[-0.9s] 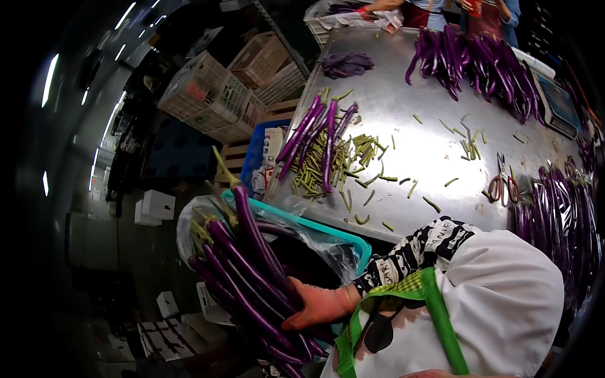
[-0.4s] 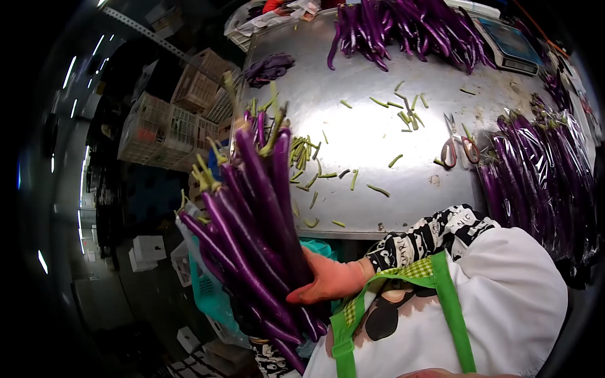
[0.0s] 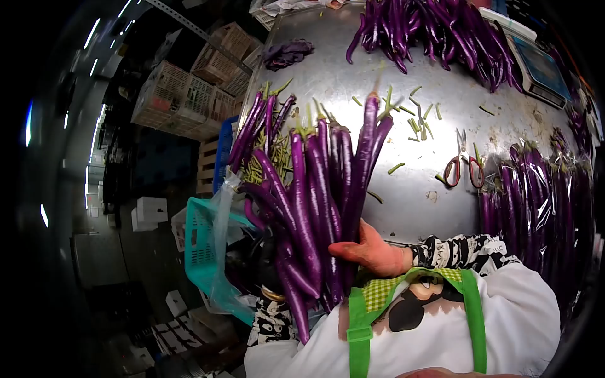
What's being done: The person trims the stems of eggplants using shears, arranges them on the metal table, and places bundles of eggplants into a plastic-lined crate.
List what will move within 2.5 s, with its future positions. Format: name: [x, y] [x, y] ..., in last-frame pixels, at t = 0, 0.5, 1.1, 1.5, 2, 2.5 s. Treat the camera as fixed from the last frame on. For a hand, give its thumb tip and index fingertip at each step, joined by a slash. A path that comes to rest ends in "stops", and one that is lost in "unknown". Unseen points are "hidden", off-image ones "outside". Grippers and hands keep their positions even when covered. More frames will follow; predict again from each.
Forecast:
bunch of long purple eggplants: [317, 203] [371, 177] [376, 159] [377, 159] [375, 150] [375, 150]
single long purple eggplant: hidden [291, 220] [294, 205] [296, 200] [277, 131] [303, 120]
right hand: [331, 249]/[329, 206] [401, 200]/[386, 181] [399, 194]/[393, 189] [407, 192]/[403, 185] [389, 189]/[385, 180] [391, 185]/[387, 183]

